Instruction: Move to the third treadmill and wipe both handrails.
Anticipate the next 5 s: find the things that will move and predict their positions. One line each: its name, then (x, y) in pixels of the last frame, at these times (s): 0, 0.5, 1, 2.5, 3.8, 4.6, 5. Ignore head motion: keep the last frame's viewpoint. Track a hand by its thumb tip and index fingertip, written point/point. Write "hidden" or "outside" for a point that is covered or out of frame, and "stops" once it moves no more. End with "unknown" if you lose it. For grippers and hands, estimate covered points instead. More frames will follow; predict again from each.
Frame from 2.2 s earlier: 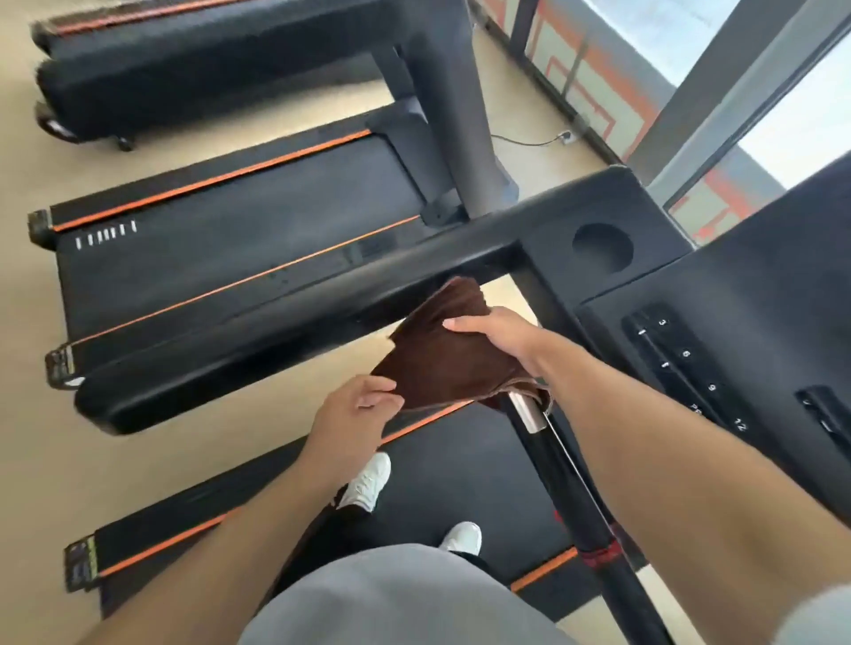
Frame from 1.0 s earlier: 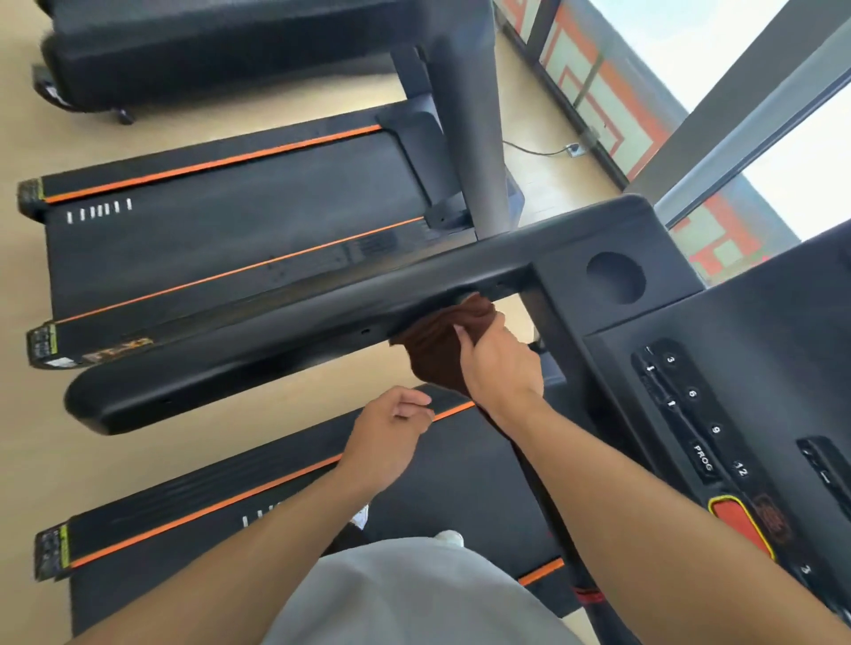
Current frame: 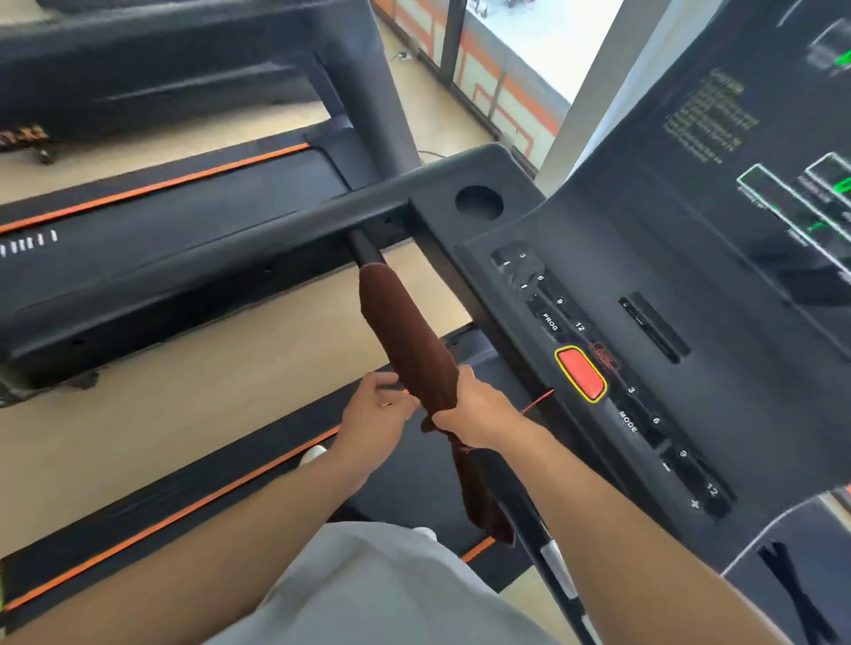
brown towel: (423, 362) (432, 354) (451, 132) (439, 202) (458, 263) (531, 537) (516, 578)
left hand: (413, 396)/(402, 377) (411, 344)/(436, 304) (425, 125)/(418, 84) (412, 157)/(424, 146) (464, 250)/(473, 229) (492, 466)/(513, 432) (468, 461)/(493, 441)
right hand: (434, 420)/(454, 394) (459, 340)/(452, 343) (508, 64)/(507, 50) (443, 218)/(465, 223) (464, 246)/(470, 267) (499, 554)/(579, 524) (474, 464)/(506, 465)

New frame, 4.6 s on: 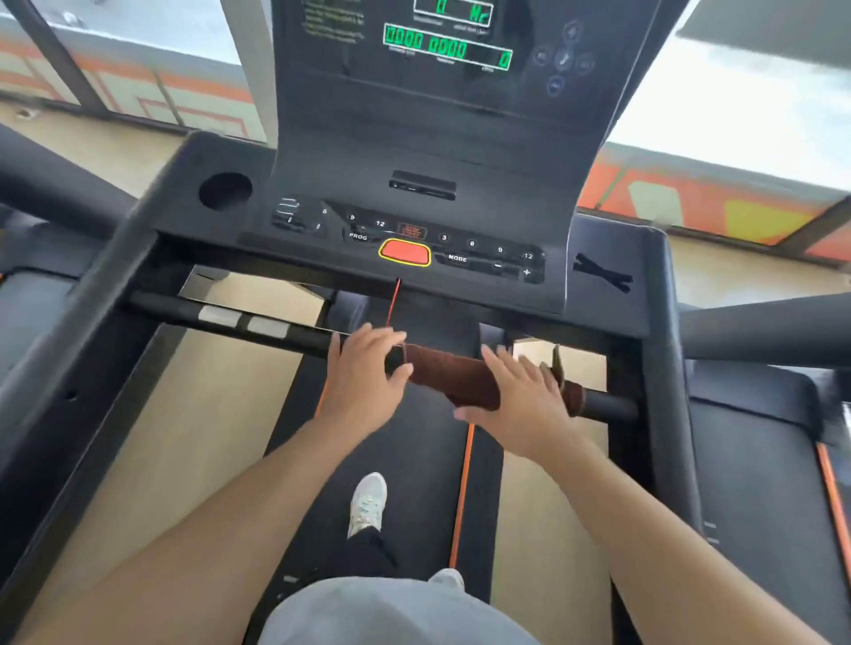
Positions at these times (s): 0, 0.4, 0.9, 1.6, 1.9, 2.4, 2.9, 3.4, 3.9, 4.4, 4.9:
brown towel: (465, 379) (479, 411) (513, 382) (560, 398) (583, 438) (700, 616) (713, 632) (630, 503) (650, 506) outside outside
left hand: (406, 362)/(400, 329) (390, 376)/(394, 348) (399, 372)/(401, 339) (420, 382)/(407, 341) (503, 487)/(486, 415) (639, 606)/(617, 599) (591, 517)/(574, 523) (528, 523)/(529, 510) (542, 589)/(543, 567) outside outside
right hand: (456, 407)/(484, 344) (396, 375)/(417, 356) (464, 390)/(470, 369) (588, 424)/(576, 377) (631, 463)/(594, 439) (787, 581)/(753, 581) outside (628, 457)/(678, 467) (643, 540)/(642, 523) outside outside

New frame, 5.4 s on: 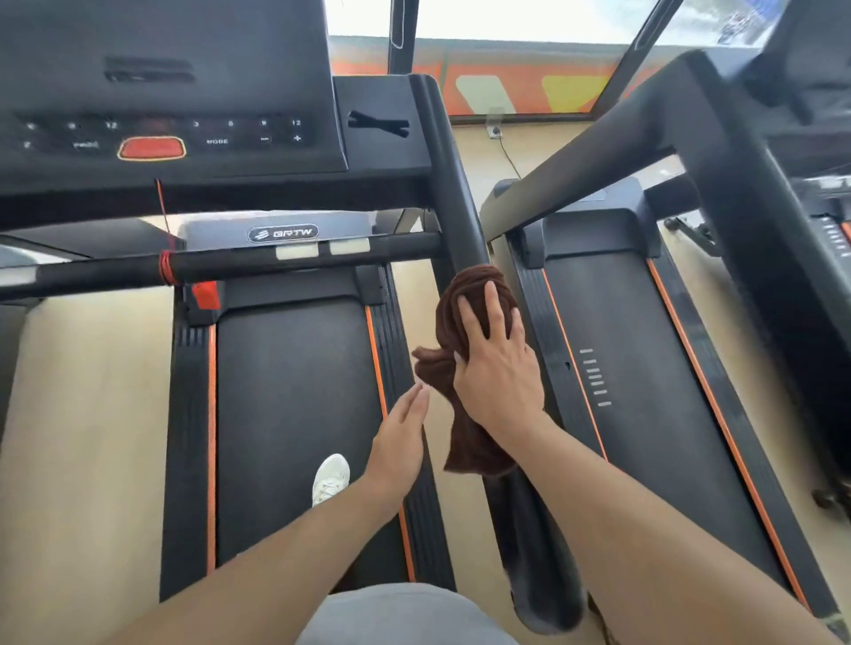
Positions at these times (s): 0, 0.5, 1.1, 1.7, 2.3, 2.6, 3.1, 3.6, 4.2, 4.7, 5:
brown towel: (468, 356) (450, 288) (511, 455) outside (544, 491) (478, 366) (437, 204) (396, 124) (413, 137) (440, 210) (421, 147)
left hand: (421, 391)/(422, 380) (388, 350)/(401, 350) (467, 510)/(461, 480) (548, 628)/(591, 539) (457, 384)/(454, 397) (397, 295)/(395, 287) (360, 172)/(360, 155) (324, 118)/(325, 99) (341, 178)/(351, 164) (359, 173)/(366, 165) (325, 150)/(334, 141)
right hand: (458, 353)/(466, 299) (467, 231)/(480, 214) (509, 472)/(518, 447) outside (532, 381)/(585, 300) (462, 352)/(532, 317) (425, 195)/(424, 156) (380, 78)/(388, 66) (370, 178)/(367, 138) (437, 150)/(465, 141) (408, 74)/(433, 69)

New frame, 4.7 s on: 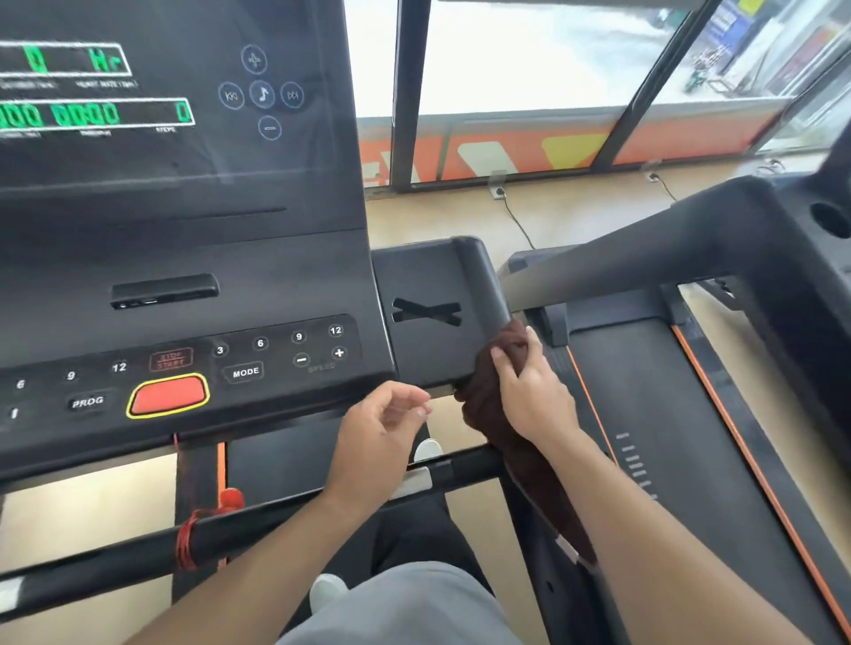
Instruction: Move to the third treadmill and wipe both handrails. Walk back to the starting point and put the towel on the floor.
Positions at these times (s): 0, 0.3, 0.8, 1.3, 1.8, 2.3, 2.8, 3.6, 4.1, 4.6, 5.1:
brown towel: (505, 412) (470, 318) (453, 307) (523, 443) (570, 581) outside outside hidden hidden hidden hidden
left hand: (419, 408)/(430, 406) (377, 382)/(388, 376) (338, 413)/(350, 408) (425, 540)/(440, 543) outside outside outside unknown
right hand: (500, 347)/(527, 323) (455, 247)/(478, 230) (401, 335)/(386, 294) (512, 448)/(557, 390) (551, 640)/(603, 536) outside outside unknown

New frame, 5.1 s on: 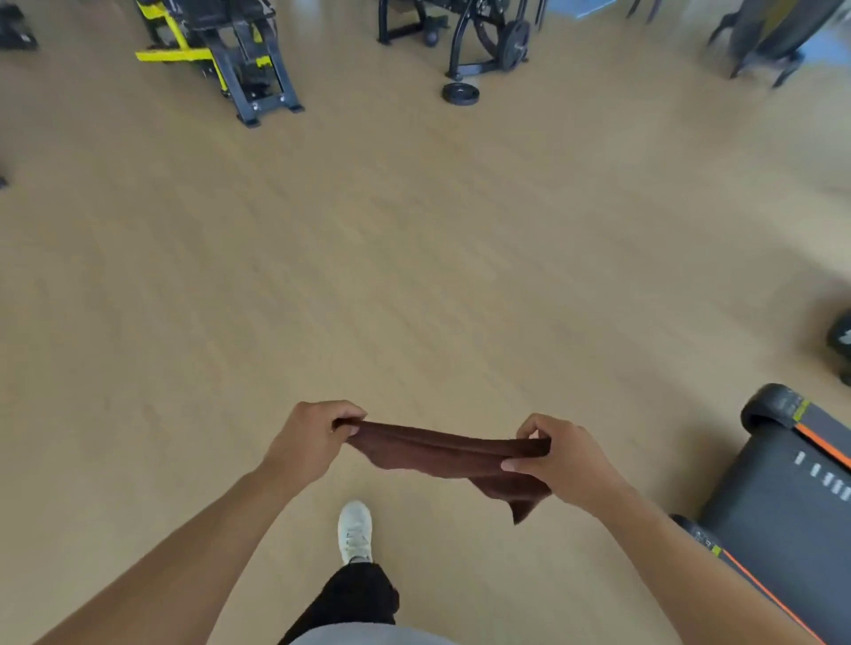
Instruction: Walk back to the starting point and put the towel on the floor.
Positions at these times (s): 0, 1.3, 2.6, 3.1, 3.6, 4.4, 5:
brown towel: (449, 457) (689, 138) outside outside outside outside outside
left hand: (350, 436)/(365, 428) (690, 132)/(696, 140) outside outside outside outside outside
right hand: (504, 466)/(523, 454) (690, 146)/(687, 134) outside outside outside outside outside

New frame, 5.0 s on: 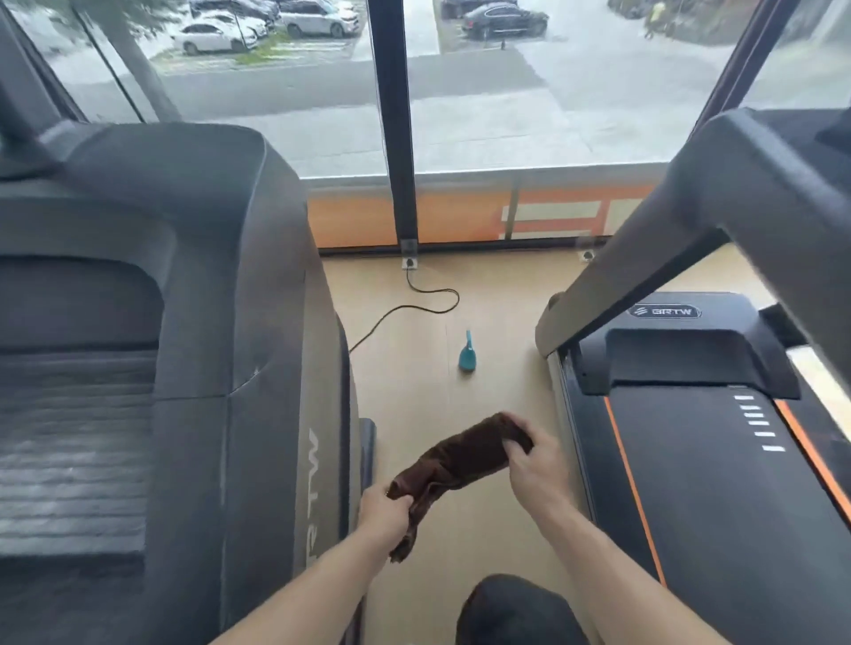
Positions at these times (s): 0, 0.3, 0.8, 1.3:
brown towel: (452, 463) (465, 352) (464, 274) (465, 303)
left hand: (406, 501)/(412, 492) (424, 367)/(423, 371) (436, 277)/(434, 280) (442, 306)/(441, 303)
right hand: (509, 443)/(498, 418) (524, 339)/(508, 323) (497, 276)/(496, 269) (491, 306)/(490, 299)

